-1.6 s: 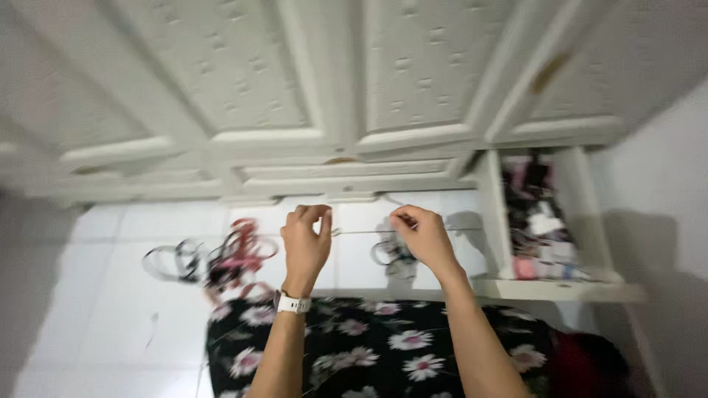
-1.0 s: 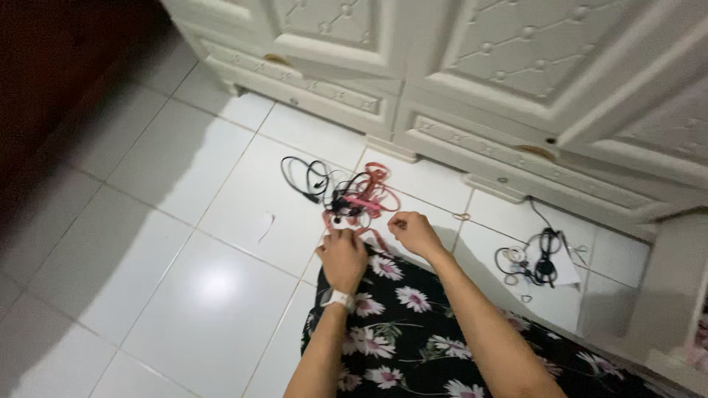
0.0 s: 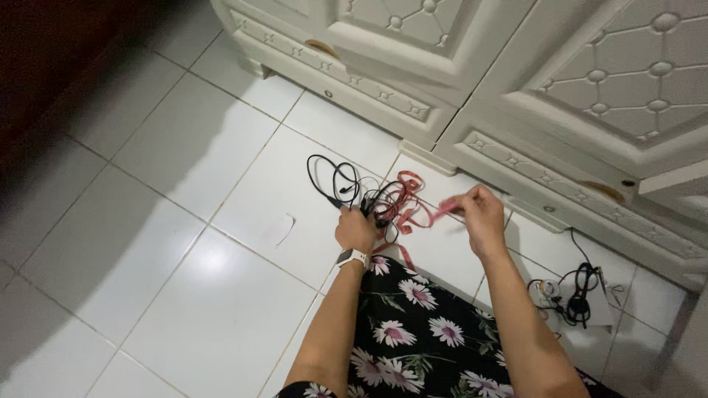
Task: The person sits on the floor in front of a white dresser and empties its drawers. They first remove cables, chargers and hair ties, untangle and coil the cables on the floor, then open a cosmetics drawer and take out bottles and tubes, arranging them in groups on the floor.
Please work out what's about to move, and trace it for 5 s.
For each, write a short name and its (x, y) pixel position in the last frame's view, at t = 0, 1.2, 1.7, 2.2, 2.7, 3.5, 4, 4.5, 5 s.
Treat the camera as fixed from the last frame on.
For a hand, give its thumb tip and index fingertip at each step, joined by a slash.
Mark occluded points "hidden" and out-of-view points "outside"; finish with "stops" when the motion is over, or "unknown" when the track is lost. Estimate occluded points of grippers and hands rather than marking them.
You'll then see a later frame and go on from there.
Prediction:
thin black earphone cable: (371, 208) (548, 270) (556, 284) (670, 323) outside outside outside hidden hidden
slim pink stick: (446, 209) hidden (675, 321) outside outside hidden hidden hidden hidden
left hand: (369, 215)/(359, 214) (533, 280)/(541, 254) (553, 267)/(575, 277) outside/(703, 320) outside outside outside outside (611, 260)/(598, 227)
right hand: (461, 198)/(462, 202) (590, 237)/(573, 253) (642, 319)/(639, 311) (700, 371)/outside outside outside outside outside (667, 287)/(678, 265)

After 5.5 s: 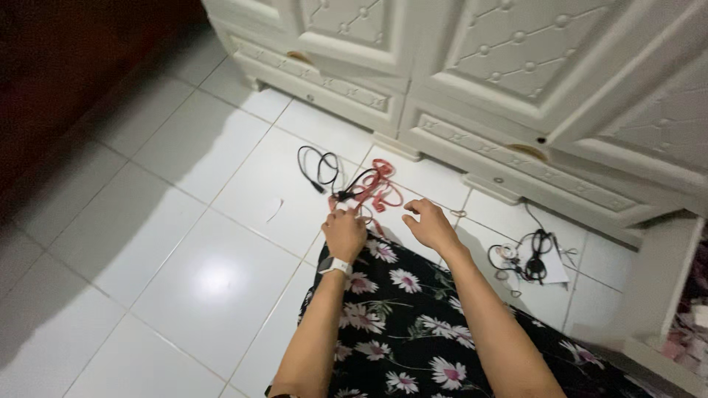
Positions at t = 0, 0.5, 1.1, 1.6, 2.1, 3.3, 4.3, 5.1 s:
thick black power cord: (323, 171) (323, 171) (320, 166) (345, 153) (413, 180) outside (557, 229) (518, 231)
red measuring tape: (376, 190) (376, 190) (376, 190) (354, 178) (354, 208) (469, 256) stops
left hand: (362, 219)/(352, 213) (351, 204)/(350, 204) (334, 188)/(335, 188) (338, 192)/(332, 190) (398, 188)/(393, 163) (514, 217)/(507, 219) (551, 221)/(532, 229) (548, 226)/(552, 219)
right hand: (403, 217)/(407, 208) (359, 200)/(360, 195) (335, 183)/(333, 177) (359, 151)/(361, 143) (433, 183)/(428, 173) outside (584, 226)/(580, 218) (510, 256)/(503, 247)

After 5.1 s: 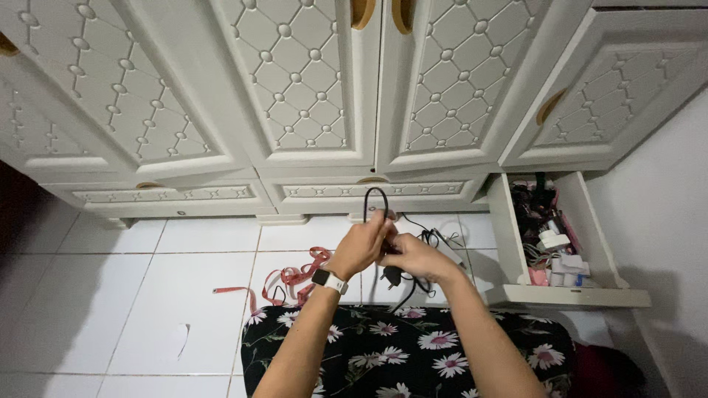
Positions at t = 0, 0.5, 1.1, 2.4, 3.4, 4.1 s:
thick black power cord: (382, 238) (399, 228) (309, 204) (368, 230) (309, 226) (372, 246)
left hand: (389, 225)/(392, 218) (375, 254)/(359, 266) (268, 185)/(278, 172) (357, 217)/(362, 231) (306, 203)/(292, 188) (374, 241)/(357, 260)
right hand: (381, 260)/(376, 256) (402, 233)/(413, 222) (387, 261)/(394, 266) (385, 192)/(376, 218) (379, 243)/(377, 242) (373, 222)/(368, 217)

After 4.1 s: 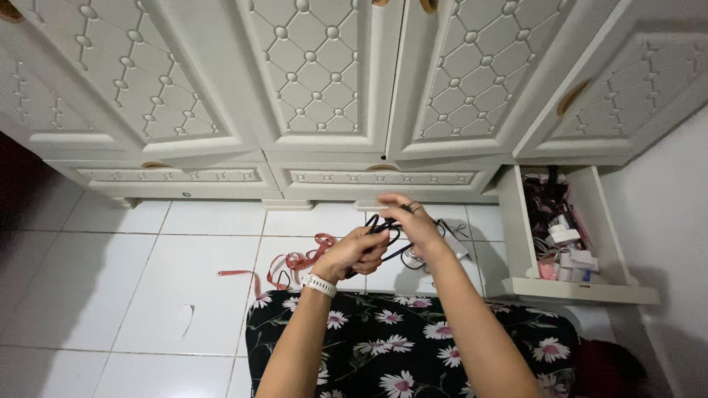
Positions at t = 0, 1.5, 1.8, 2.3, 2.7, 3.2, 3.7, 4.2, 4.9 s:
thick black power cord: (384, 234) (620, 205) (578, 196) (559, 196) (546, 195) (574, 180) hidden hidden hidden
left hand: (386, 229)/(368, 248) (592, 209)/(605, 203) (553, 202)/(552, 199) (544, 221)/(540, 198) (528, 224)/(531, 202) (571, 218)/(558, 163) (371, 202)/(341, 172) (215, 280)/(193, 275) (242, 264)/(247, 256)
right hand: (385, 211)/(379, 204) (603, 217)/(614, 197) (564, 226)/(572, 201) (559, 216)/(585, 191) (548, 219)/(570, 194) (576, 180)/(600, 162) (399, 175)/(404, 154) (267, 248)/(264, 238) (274, 257)/(266, 253)

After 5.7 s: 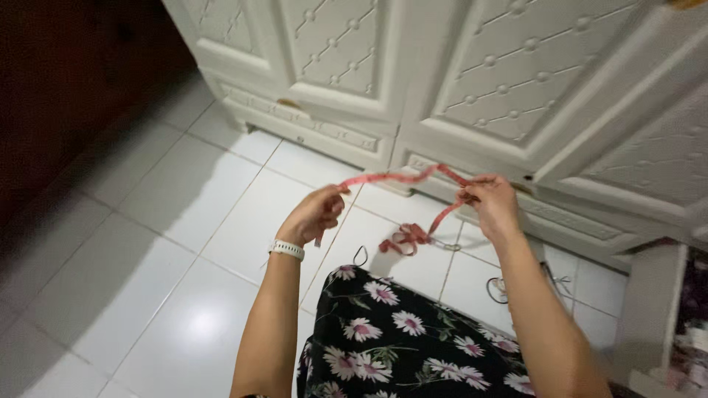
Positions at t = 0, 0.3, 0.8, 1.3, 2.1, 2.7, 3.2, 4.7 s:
red measuring tape: (412, 199) (427, 206) (444, 229) (433, 237) (450, 216) (437, 219) (444, 223) (451, 184)
left hand: (338, 190)/(343, 197) (382, 185)/(397, 214) (494, 185)/(531, 186) (442, 150)/(455, 119) (429, 187)/(413, 223) (487, 203)/(495, 187) (476, 240)/(449, 242) (521, 200)/(542, 179)
right hand: (470, 187)/(473, 180) (497, 202)/(490, 201) (449, 227)/(455, 195) (457, 241)/(451, 246) (523, 233)/(515, 234) (476, 250)/(469, 252) (535, 225)/(529, 224) (487, 248)/(478, 256)

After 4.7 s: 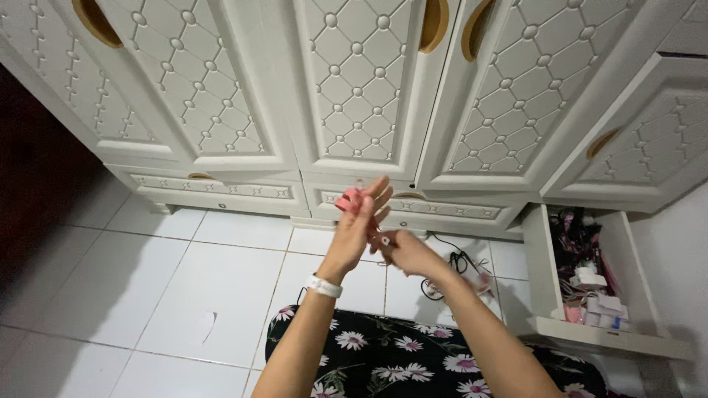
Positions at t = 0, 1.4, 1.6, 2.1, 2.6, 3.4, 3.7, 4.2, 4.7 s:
red measuring tape: (352, 203) (353, 228) (372, 236) (438, 252) (565, 252) (579, 300) (574, 300) (588, 306) (603, 294)
left hand: (367, 194)/(383, 176) (324, 197)/(337, 212) (354, 198)/(356, 221) (442, 224)/(431, 241) (550, 241)/(569, 252) (580, 258)/(594, 227) (574, 269)/(568, 238) (588, 258)/(596, 251) (499, 214)/(500, 206)
right hand: (381, 244)/(378, 253) (387, 249)/(378, 249) (382, 262)/(376, 245) (456, 226)/(434, 239) (573, 258)/(569, 248) (566, 291)/(572, 287) (565, 297)/(566, 293) (587, 277)/(604, 273) (522, 246)/(537, 238)

